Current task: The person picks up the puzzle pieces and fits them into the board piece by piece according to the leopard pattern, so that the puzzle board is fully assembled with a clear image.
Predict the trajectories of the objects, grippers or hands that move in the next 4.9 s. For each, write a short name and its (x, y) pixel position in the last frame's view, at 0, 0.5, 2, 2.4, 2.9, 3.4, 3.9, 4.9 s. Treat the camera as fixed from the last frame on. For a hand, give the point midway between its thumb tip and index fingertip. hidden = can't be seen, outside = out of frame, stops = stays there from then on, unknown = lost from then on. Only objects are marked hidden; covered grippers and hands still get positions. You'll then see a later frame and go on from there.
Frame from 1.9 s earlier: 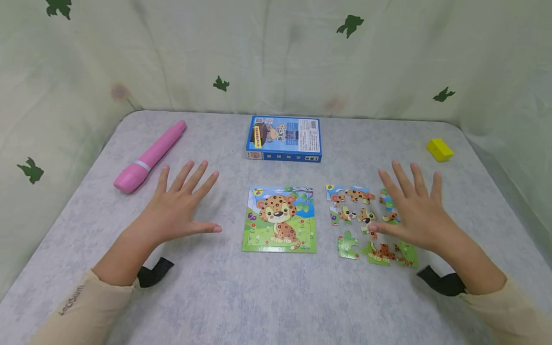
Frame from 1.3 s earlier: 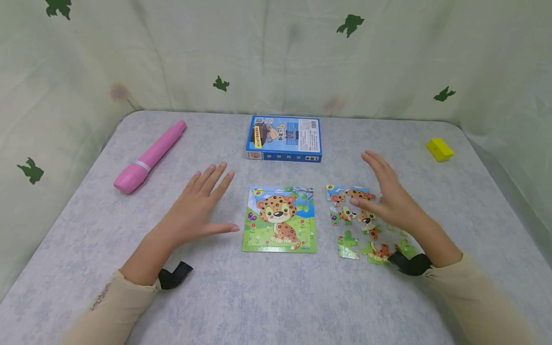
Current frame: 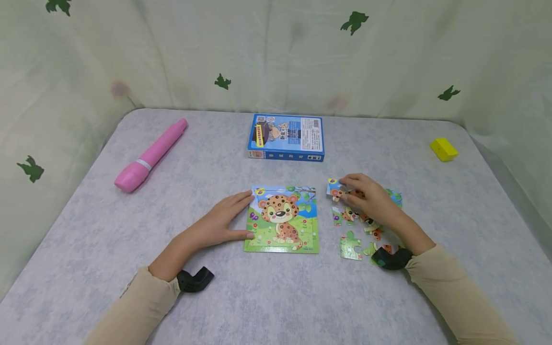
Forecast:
puzzle piece with yellow logo and leopard ear: (337, 189) (293, 191) (263, 195) stops
puzzle piece with spotted leopard forehead: (362, 193) (362, 193) (362, 193) (362, 193) (362, 193) (362, 193) (361, 193) (305, 186)
right hand: (332, 188) (290, 193) (260, 197) (274, 191) (343, 178) (356, 188) (357, 193) (303, 189)

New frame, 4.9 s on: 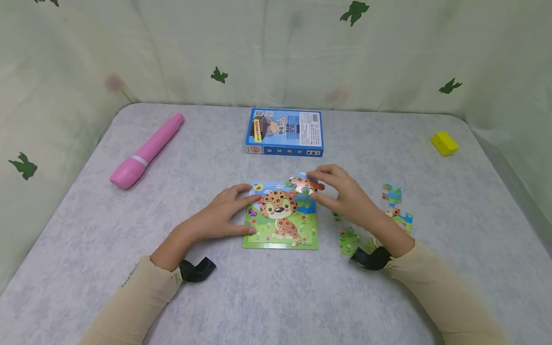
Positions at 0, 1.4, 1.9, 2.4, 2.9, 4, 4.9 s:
puzzle piece with spotted leopard forehead: (304, 183) (281, 196) stops
puzzle piece with blue sky and leaves: (392, 194) (392, 194) (392, 194) (392, 194) (392, 193) (327, 195) (300, 195)
left hand: (251, 212) (262, 209) unknown
right hand: (302, 186) (282, 191) (368, 170) (384, 181) (387, 190) (323, 195) (292, 197)

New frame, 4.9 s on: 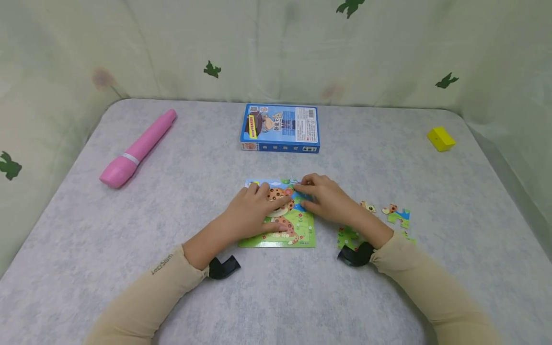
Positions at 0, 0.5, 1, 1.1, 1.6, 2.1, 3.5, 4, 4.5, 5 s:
puzzle piece with butterfly and leopard eye: (341, 207) (341, 207) (341, 207) (341, 207) (342, 208) (326, 201) (259, 210) stops
left hand: (281, 213) (256, 202) (238, 215) stops
right hand: (289, 195) (314, 189) (337, 202) (337, 204) (335, 211) (322, 204) (253, 210) (258, 206) (324, 198) (358, 208)

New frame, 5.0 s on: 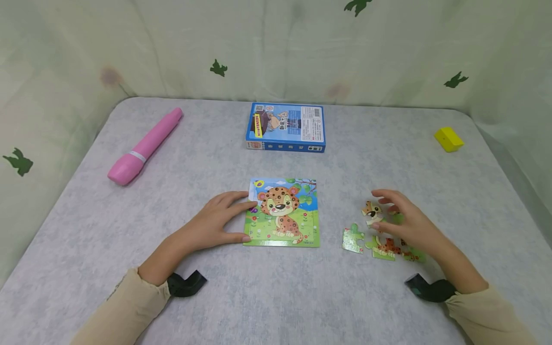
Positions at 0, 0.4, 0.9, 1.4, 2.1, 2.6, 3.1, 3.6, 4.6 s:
puzzle piece with leopard nose: (373, 213) (373, 214) (371, 214) (334, 203) (284, 211) stops
right hand: (364, 208) (369, 214) (366, 214) (330, 205) (280, 210) (274, 210) (277, 207) (339, 193) (397, 214)

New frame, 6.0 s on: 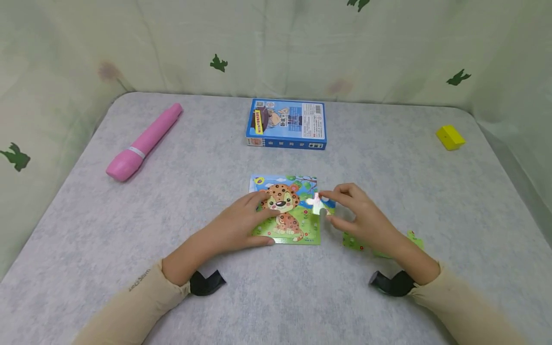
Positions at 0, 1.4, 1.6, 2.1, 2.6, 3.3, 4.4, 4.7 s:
puzzle piece with leopard cheek, sky and grass: (321, 204) (299, 206) stops
green grass corner puzzle piece: (353, 241) (353, 241) (353, 241) (353, 241) (354, 236) (310, 225) (263, 224) (265, 224)
left hand: (269, 227) (267, 217) (254, 215) (244, 220) unknown
right hand: (316, 207) (322, 210) (338, 219) (345, 232) (345, 237) (303, 224) (253, 223) (255, 222)

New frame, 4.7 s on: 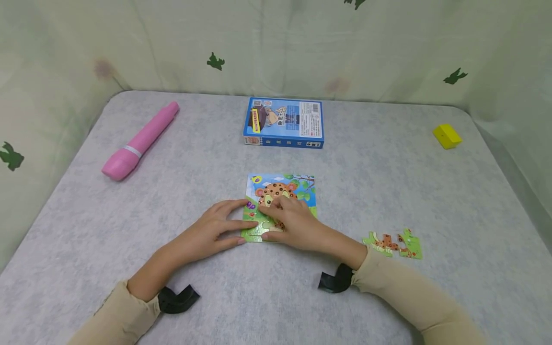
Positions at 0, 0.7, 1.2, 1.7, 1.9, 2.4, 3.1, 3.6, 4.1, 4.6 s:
puzzle piece with leopard paws: hidden hidden (381, 243) (381, 243) (382, 244) (375, 242) (307, 226) (283, 225) stops
right hand: (252, 221) (336, 216) (368, 229) (367, 239) (367, 243) (361, 240) (294, 227) (268, 226) (267, 227) (316, 218)

